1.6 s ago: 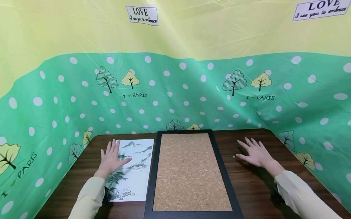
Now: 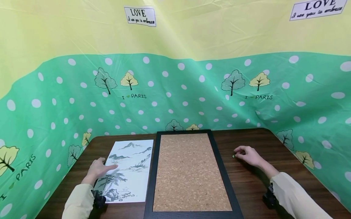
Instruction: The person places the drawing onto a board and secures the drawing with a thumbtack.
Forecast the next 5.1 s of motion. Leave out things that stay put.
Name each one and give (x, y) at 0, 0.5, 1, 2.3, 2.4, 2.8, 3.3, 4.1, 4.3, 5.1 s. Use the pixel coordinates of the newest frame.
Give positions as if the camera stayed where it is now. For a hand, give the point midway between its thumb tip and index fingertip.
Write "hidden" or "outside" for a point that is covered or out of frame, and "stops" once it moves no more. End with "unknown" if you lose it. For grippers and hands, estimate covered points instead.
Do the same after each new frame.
ink landscape drawing: (128, 168) (129, 169) (129, 168) (116, 163) (117, 161) (127, 157) (143, 156) (166, 160) (171, 160) (188, 170)
green thumbtack: (233, 156) (234, 157) (234, 156) (232, 157) (232, 157) (230, 155) (228, 155) (223, 156) (220, 155) (211, 154)
left hand: (114, 164) (112, 168) (111, 170) (96, 162) (97, 161) (108, 157) (124, 154) (148, 158) (153, 159) (169, 168)
right hand: (241, 154) (239, 158) (239, 157) (238, 158) (237, 158) (235, 156) (234, 156) (229, 156) (226, 156) (216, 156)

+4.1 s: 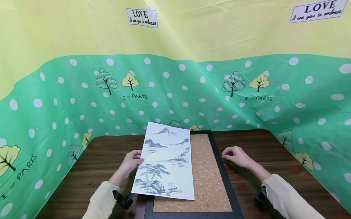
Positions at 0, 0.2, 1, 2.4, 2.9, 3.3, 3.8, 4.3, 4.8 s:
ink landscape drawing: (166, 160) (171, 161) (189, 170) stops
green thumbtack: (223, 156) (221, 156) (211, 155) (205, 148) (196, 143) (192, 142) (189, 142) stops
left hand: (148, 158) (153, 160) (169, 168) (157, 166) stops
right hand: (229, 157) (227, 157) (216, 157) (211, 150) (202, 144) (197, 142) (195, 142) stops

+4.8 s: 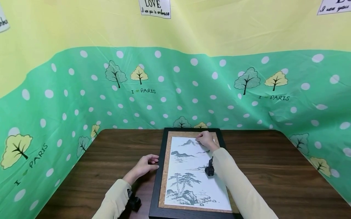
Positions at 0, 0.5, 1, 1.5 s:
right hand: (202, 139) (206, 141) (222, 146) (236, 151)

